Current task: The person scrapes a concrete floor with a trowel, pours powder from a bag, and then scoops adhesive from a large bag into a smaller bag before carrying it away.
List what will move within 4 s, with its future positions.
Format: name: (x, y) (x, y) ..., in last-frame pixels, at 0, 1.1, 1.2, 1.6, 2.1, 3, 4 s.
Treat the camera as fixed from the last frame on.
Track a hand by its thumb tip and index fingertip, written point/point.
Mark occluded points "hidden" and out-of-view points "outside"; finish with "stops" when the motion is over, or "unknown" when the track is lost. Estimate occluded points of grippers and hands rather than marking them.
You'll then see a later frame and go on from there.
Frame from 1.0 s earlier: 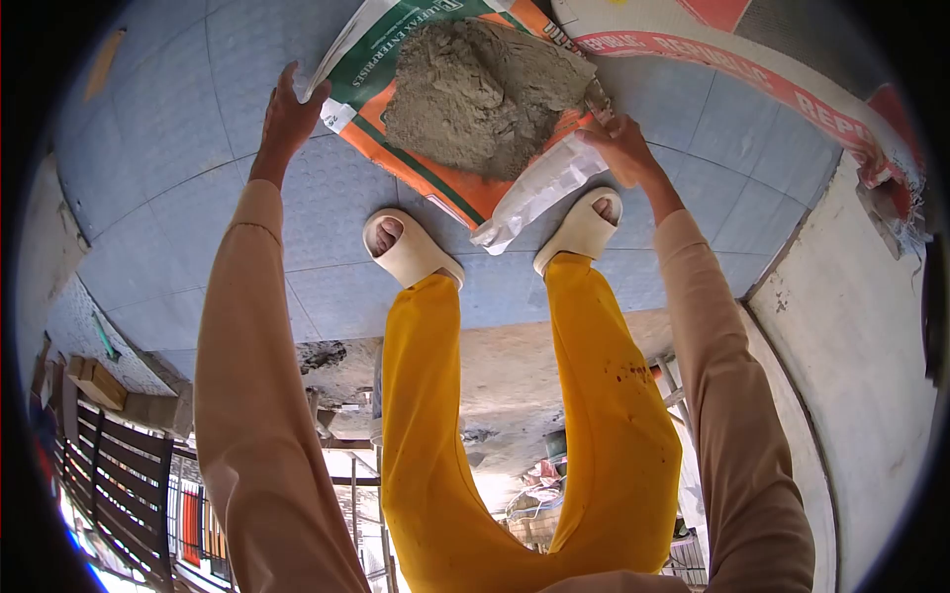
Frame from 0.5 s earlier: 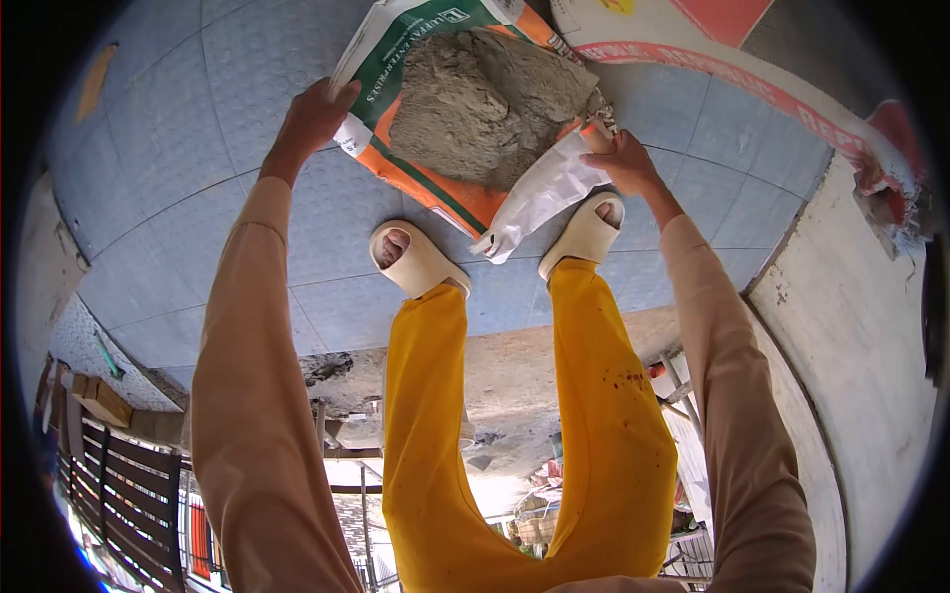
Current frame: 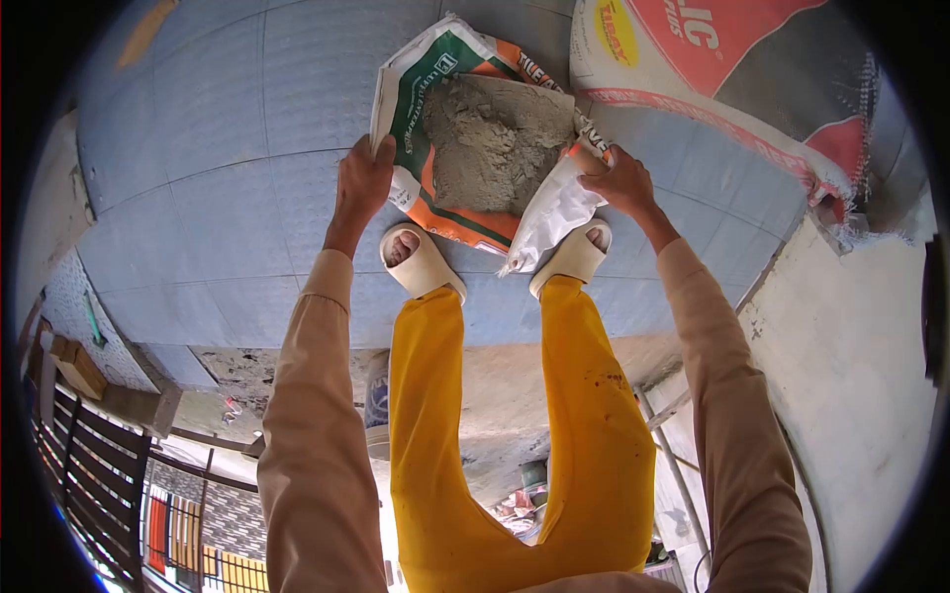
orange, green and white sack holding grey adhesive: (490, 148) (497, 451) (490, 483) (523, 551) (499, 550) (443, 531) (403, 502)
trowel with wooden handle: (572, 136) (522, 415) (491, 473) (504, 564) (474, 556) (421, 531) (394, 505)
left hand: (391, 137)/(383, 152) (467, 503)/(470, 482) (483, 520)/(485, 502) (526, 560)/(525, 548) (512, 558)/(514, 549) (457, 538)/(457, 533) (417, 506)/(416, 503)
right hand: (585, 181)/(607, 158) (589, 429)/(574, 398) (568, 474)/(548, 460) (536, 574)/(514, 578) (487, 566)/(471, 564) (424, 539)/(414, 537) (390, 509)/(385, 508)

